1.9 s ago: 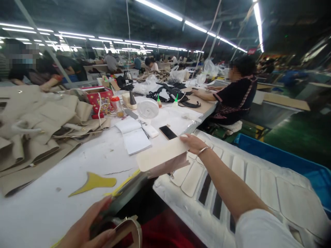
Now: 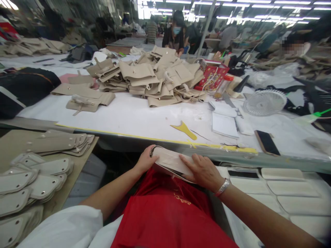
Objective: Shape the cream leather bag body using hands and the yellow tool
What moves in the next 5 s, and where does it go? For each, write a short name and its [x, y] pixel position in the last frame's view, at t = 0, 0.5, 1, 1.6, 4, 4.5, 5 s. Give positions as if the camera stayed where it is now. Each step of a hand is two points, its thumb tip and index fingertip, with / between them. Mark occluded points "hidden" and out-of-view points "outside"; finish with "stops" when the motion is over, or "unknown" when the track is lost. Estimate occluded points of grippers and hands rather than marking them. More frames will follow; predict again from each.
cream oblong base panel: [173, 161] [169, 159] [177, 163] [177, 163] [181, 168] [179, 165] [176, 165]
cream leather bag body: [172, 172] [169, 165] [176, 168] [178, 168] [179, 176] [178, 170] [177, 171]
left hand: [157, 156]/[155, 146] [179, 175]/[182, 162] [180, 187]/[192, 173] [184, 178]/[194, 173] [157, 148]/[166, 155] [153, 144]/[160, 153] [156, 153]/[149, 157]
right hand: [185, 175]/[181, 156] [178, 175]/[179, 159] [205, 175]/[202, 168] [211, 174]/[203, 162] unknown

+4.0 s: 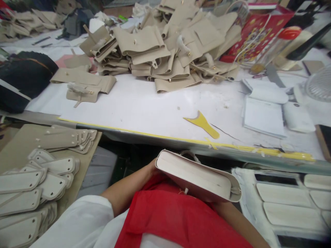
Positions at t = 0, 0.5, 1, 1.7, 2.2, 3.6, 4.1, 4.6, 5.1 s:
left hand: [166, 150]/[176, 157] [159, 150]/[168, 160] [163, 160]/[155, 163] [163, 158]/[155, 162] [162, 156]/[156, 160] [163, 156]/[155, 160] [161, 157]/[156, 160] [164, 155]/[155, 160] [168, 156]/[155, 157]

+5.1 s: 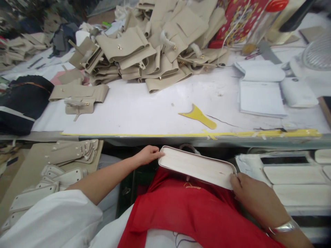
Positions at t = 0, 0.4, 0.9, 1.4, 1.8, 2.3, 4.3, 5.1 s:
cream oblong base panel: [197, 167] [194, 169] [185, 166] [186, 166] [186, 166] [185, 166] [198, 176] [190, 171]
cream leather bag body: [197, 175] [193, 179] [185, 171] [187, 171] [186, 171] [186, 170] [198, 181] [190, 176]
left hand: [166, 154]/[154, 157] [160, 145]/[158, 157] [218, 196]/[224, 182] [217, 199]/[223, 181] [217, 198]/[224, 181] [222, 204]/[225, 182] unknown
right hand: [234, 180]/[237, 188] [232, 177]/[236, 189] [233, 180]/[235, 187] [235, 176]/[233, 189] [232, 179]/[235, 182] [226, 177]/[237, 185] [224, 172]/[224, 173] [189, 160]/[195, 158]

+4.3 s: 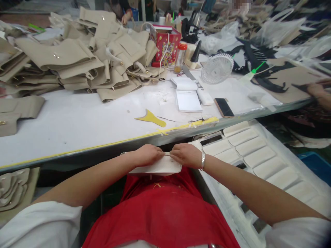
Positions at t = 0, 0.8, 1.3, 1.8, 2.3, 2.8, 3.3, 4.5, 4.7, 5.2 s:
cream oblong base panel: [155, 165] [147, 163] [145, 163] [147, 163] [147, 164] [148, 162] [148, 161] [150, 157] stops
cream leather bag body: [155, 169] [147, 168] [145, 168] [147, 171] [147, 169] [148, 167] [147, 165] [150, 161] stops
right hand: [171, 155]/[173, 156] [146, 154]/[151, 151] [126, 156]/[132, 151] [164, 152]/[168, 151] [174, 176]/[172, 174] [173, 173]/[171, 174] [173, 168]/[182, 163] [160, 165]/[155, 169] [158, 165]/[153, 169] [149, 164]/[142, 170]

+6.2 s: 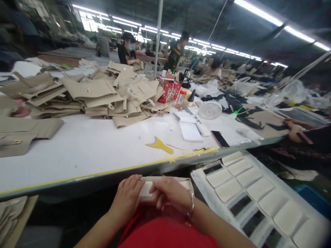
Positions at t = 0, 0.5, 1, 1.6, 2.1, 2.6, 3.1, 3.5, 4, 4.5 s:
cream oblong base panel: [161, 189] [164, 191] [162, 191] [166, 192] [168, 194] [169, 195] [167, 195] [164, 193] stops
cream leather bag body: [161, 194] [164, 199] [163, 198] [166, 200] [168, 202] [170, 202] [168, 203] [164, 199] stops
yellow Y-shaped tool: [159, 145] [158, 145] [187, 146] [193, 186] [196, 189] [191, 189] [185, 179] [205, 196] [203, 202] [201, 207]
left hand: [138, 192]/[146, 182] [176, 203]/[172, 178] [188, 204]/[184, 179] [185, 166]/[184, 169] [190, 176]/[184, 183] [185, 180]/[179, 187] [180, 191]/[176, 179] [194, 211]/[189, 181] [190, 203]/[190, 179] [186, 200]/[195, 178]
right hand: [154, 176]/[152, 187] [160, 152]/[162, 147] [196, 156]/[196, 157] [191, 176]/[195, 181] [190, 178]/[192, 181] [184, 179]/[187, 180] [179, 176]/[182, 175] [202, 192]/[209, 200] [199, 202]/[203, 201] [194, 199]/[196, 202]

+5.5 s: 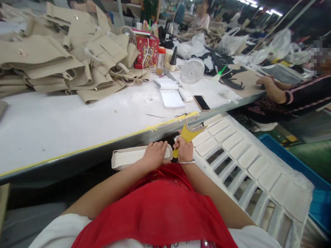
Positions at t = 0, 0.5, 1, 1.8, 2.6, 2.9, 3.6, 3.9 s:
cream leather bag body: [142, 160] [143, 159] [140, 159] [142, 160] [142, 161] [145, 160] [147, 155] [146, 159]
yellow Y-shaped tool: [187, 137] [180, 133] [172, 132] [165, 126] [124, 144] [123, 143] [131, 145] [134, 148]
left hand: [170, 161]/[167, 142] [171, 159]/[167, 142] [168, 157]/[166, 144] [163, 163]/[159, 145] [97, 153]/[117, 150] [102, 154]/[118, 153] [110, 152]/[118, 148] [114, 151]/[120, 149]
right hand: [177, 138]/[179, 132] [173, 133]/[172, 130] [168, 134]/[164, 134] [158, 128]/[156, 132] [109, 146]/[120, 145] [107, 148]/[118, 146] [112, 149]/[124, 149] [115, 150]/[129, 151]

